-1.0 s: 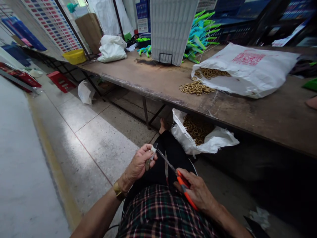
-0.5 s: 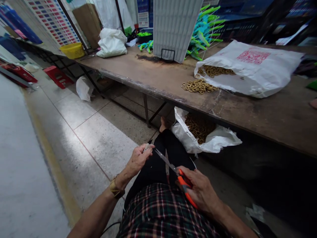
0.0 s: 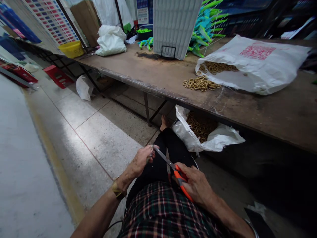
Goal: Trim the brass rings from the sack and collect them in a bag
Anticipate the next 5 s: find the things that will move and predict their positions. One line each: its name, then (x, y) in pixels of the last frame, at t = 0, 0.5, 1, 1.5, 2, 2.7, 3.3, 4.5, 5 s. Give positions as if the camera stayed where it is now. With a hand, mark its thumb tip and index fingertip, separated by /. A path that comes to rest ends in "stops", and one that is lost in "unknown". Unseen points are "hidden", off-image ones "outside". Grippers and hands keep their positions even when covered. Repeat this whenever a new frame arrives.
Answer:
orange-handled scissors: (175, 170) (174, 171) (175, 173) (175, 174) (175, 173) (174, 172) (173, 170) (175, 163) (175, 164)
small tape-wrapped trimming blade: (153, 149) (150, 149) (149, 149) (148, 151) (150, 151) (151, 156) (155, 154) (147, 156) (146, 153)
left hand: (153, 147)/(159, 149) (153, 148)/(158, 149) (152, 150)/(155, 151) (155, 152)/(152, 156) (153, 149)/(153, 156) (155, 149)/(154, 152) (156, 145)/(154, 149) (152, 147)/(151, 149) (151, 152)/(151, 152)
right hand: (177, 176)/(173, 167) (174, 177)/(171, 169) (174, 179)/(172, 176) (173, 181)/(173, 180) (173, 180)/(174, 183) (172, 178)/(172, 178) (170, 176)/(170, 172) (185, 170)/(176, 157) (186, 170)/(176, 158)

